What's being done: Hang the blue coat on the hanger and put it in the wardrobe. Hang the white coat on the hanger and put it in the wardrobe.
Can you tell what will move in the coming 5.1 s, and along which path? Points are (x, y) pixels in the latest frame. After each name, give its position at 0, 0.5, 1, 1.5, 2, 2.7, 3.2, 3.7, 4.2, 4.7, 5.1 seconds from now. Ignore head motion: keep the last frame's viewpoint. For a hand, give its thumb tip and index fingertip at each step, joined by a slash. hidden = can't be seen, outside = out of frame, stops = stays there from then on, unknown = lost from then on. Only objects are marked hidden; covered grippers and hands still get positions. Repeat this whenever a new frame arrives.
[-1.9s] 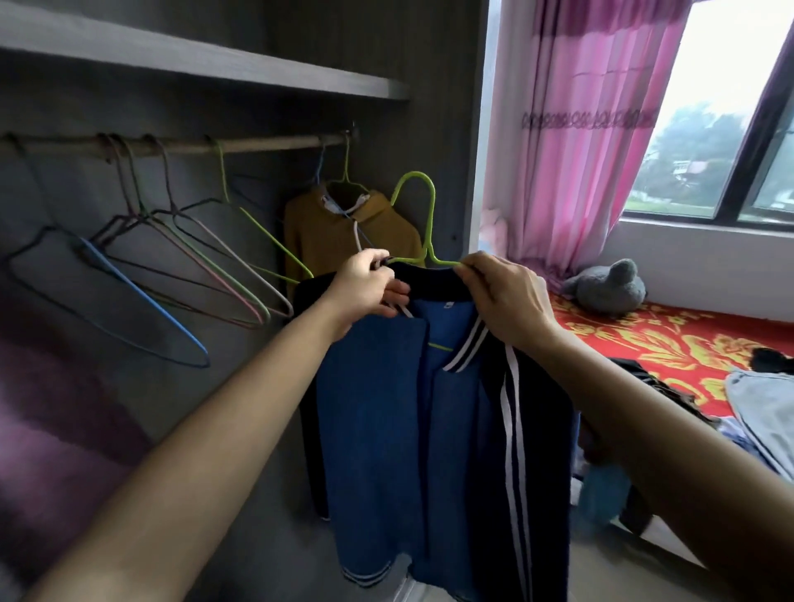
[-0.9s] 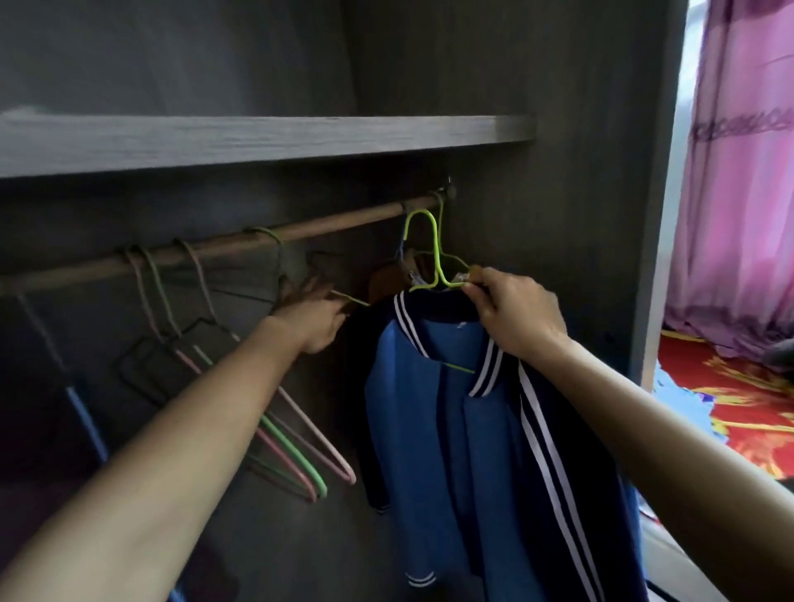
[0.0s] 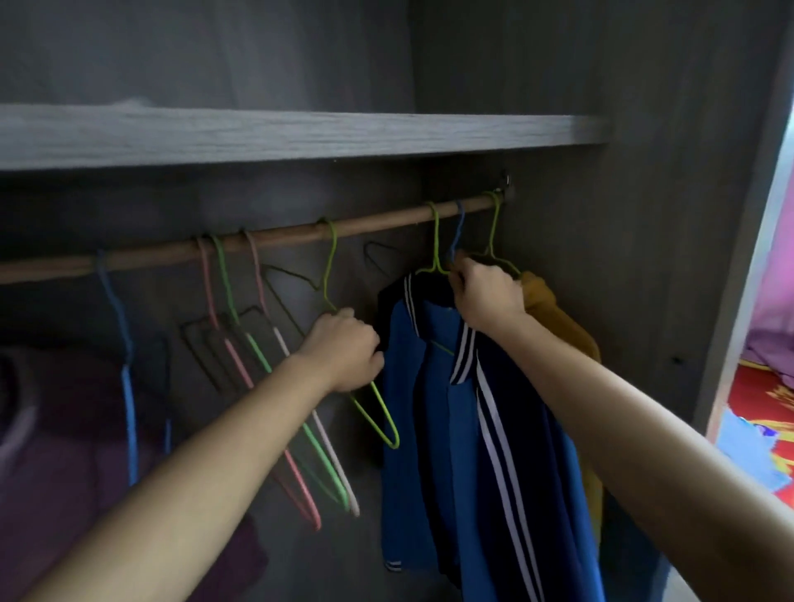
blue coat with striped navy sleeves: (469, 428) (443, 395) stops
lime green wire hanger: (337, 329) (328, 345) hidden hidden hidden hidden hidden hidden hidden hidden hidden
left hand: (383, 346)/(362, 351) (392, 355)/(379, 361) outside unknown
right hand: (455, 277)/(459, 280) (524, 336)/(543, 339) outside unknown

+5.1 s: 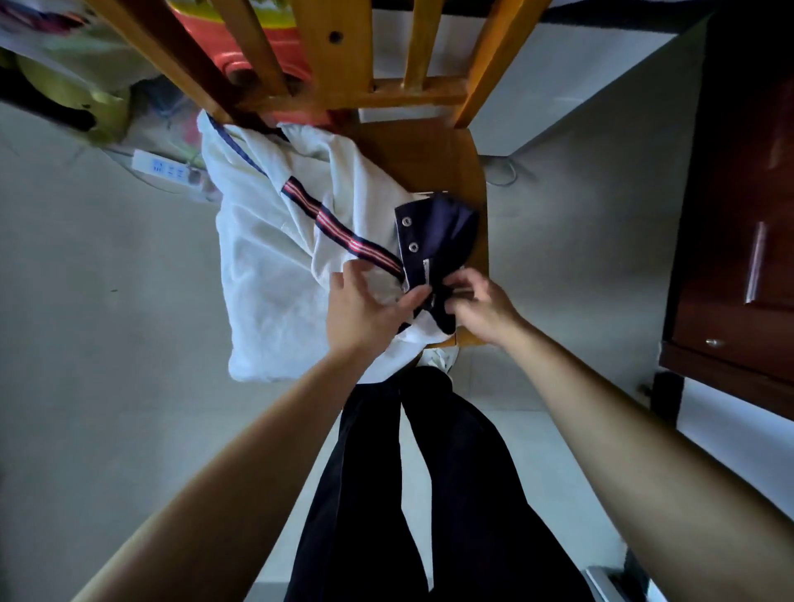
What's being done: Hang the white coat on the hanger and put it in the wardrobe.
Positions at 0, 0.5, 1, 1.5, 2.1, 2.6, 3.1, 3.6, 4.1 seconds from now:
white coat with navy collar: (329, 254) (333, 252) (298, 335) outside outside outside outside outside outside
left hand: (422, 287)/(376, 271) (322, 296)/(324, 299) (158, 308)/(179, 207) unknown
right hand: (445, 307)/(440, 286) (446, 222)/(454, 246) (287, 288)/(270, 283) unknown

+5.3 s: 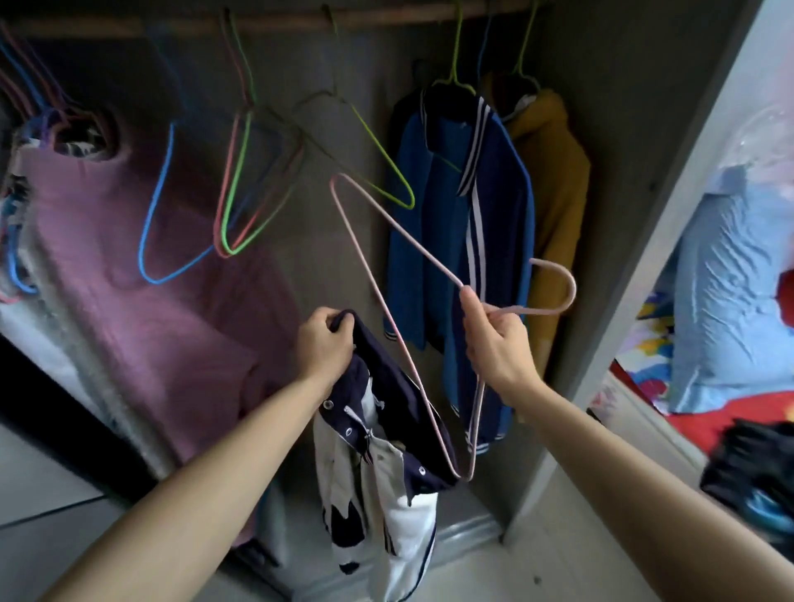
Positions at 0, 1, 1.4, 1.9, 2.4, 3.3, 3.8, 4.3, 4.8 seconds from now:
white coat with navy collar: (378, 465) (466, 448) (489, 469) (479, 447) (455, 413) (459, 435) (451, 426) (451, 427) (460, 426)
pale pink hanger: (440, 317) (600, 378) (546, 434) (552, 413) (546, 354) (490, 324) (486, 313) (425, 301) (434, 299)
left hand: (345, 314)/(345, 317) (430, 298)/(431, 304) (514, 291)/(516, 298) (532, 271)/(536, 280) (491, 274)/(478, 294) (492, 274)/(479, 295) (482, 257)/(476, 282) (441, 276)/(412, 293) (447, 270)/(425, 287)
right hand: (463, 287)/(468, 333) (607, 342)/(589, 365) (544, 402)/(543, 417) (535, 354)/(519, 376) (561, 319)/(535, 345) (599, 321)/(582, 311) (546, 380)/(546, 390) (604, 378)/(592, 376) (619, 375)/(617, 380)

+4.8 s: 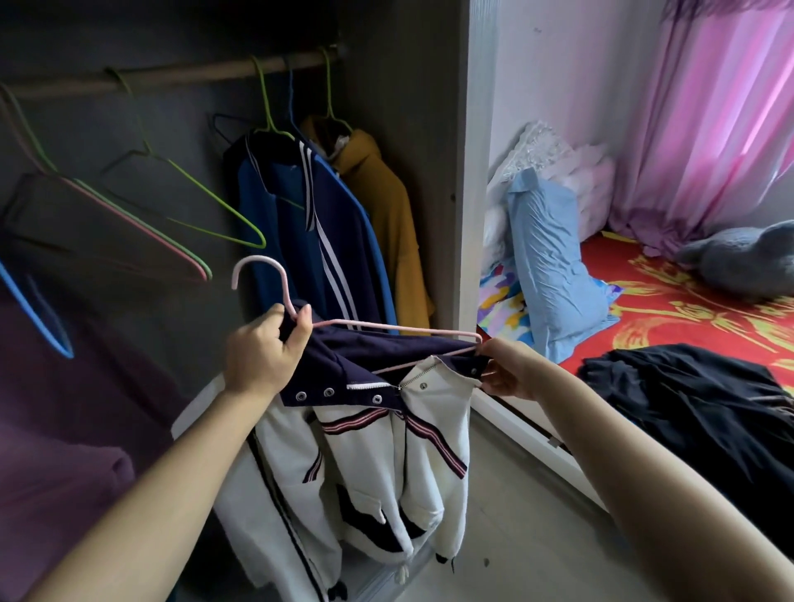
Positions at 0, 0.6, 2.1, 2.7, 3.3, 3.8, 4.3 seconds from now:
white coat with navy collar: (354, 447) (354, 455) (365, 497) (383, 470) (378, 431) (360, 446) (376, 444)
pale pink hanger: (304, 335) (328, 362) (381, 412) (323, 359) (323, 317) (380, 323) (321, 304)
left hand: (302, 306)/(289, 326) (343, 353)/(318, 358) (408, 401)/(385, 399) (335, 341)/(329, 360) (328, 295)/(320, 315) (272, 276)/(284, 303) (262, 311)/(268, 356)
right hand: (474, 357)/(475, 361) (489, 360)/(486, 375) (441, 370)/(443, 372) (412, 317)/(408, 331) (396, 309)/(383, 282) (415, 327)/(420, 324) (371, 297)/(390, 313)

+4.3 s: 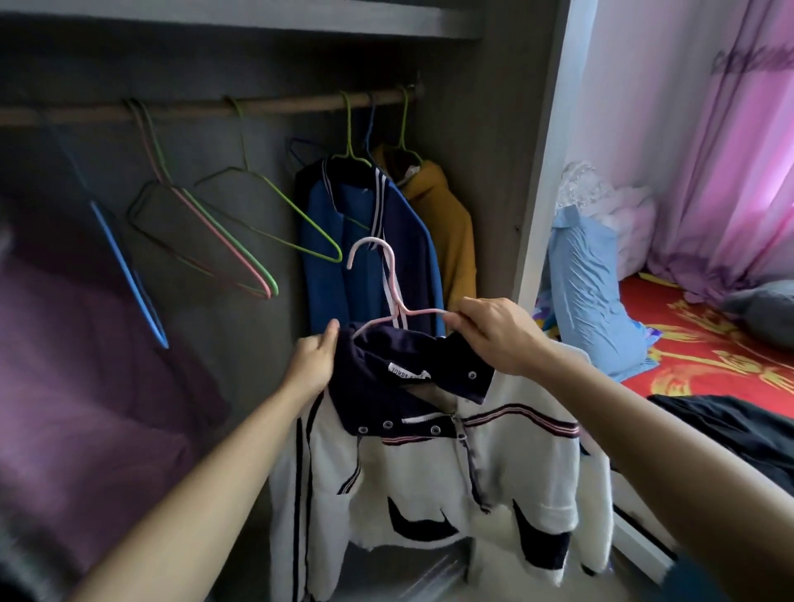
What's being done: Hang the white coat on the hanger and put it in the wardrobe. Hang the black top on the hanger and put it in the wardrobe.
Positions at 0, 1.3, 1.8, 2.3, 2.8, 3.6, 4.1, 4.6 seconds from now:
white coat with navy collar: (428, 459) (349, 284) (348, 299) (347, 320) stops
pale pink hanger: (401, 317) (309, 157) (317, 167) stops
left hand: (335, 319)/(335, 362) (225, 175)/(206, 108) (228, 161)/(204, 108) (276, 268)/(269, 249) (422, 315)/(414, 283) outside outside outside
right hand: (444, 314)/(462, 331) (317, 163)/(322, 174) (332, 179)/(333, 193) (384, 268)/(378, 223) (528, 331)/(550, 292) outside outside outside

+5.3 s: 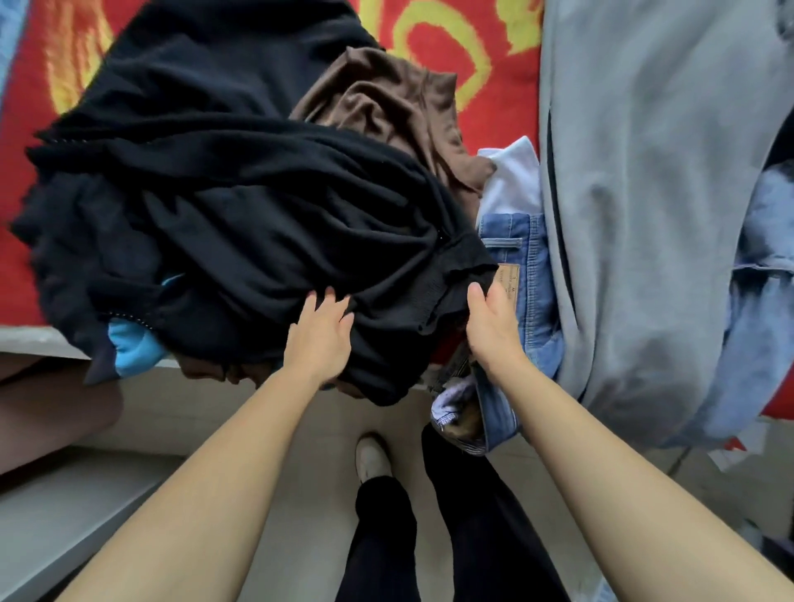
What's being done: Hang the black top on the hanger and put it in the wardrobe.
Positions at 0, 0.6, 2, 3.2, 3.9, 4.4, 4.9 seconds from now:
black top: (304, 242) (220, 358) hidden hidden hidden hidden outside
left hand: (347, 311)/(344, 294) (215, 452)/(227, 437) unknown
right hand: (474, 284)/(467, 279) (477, 335)/(433, 324) unknown

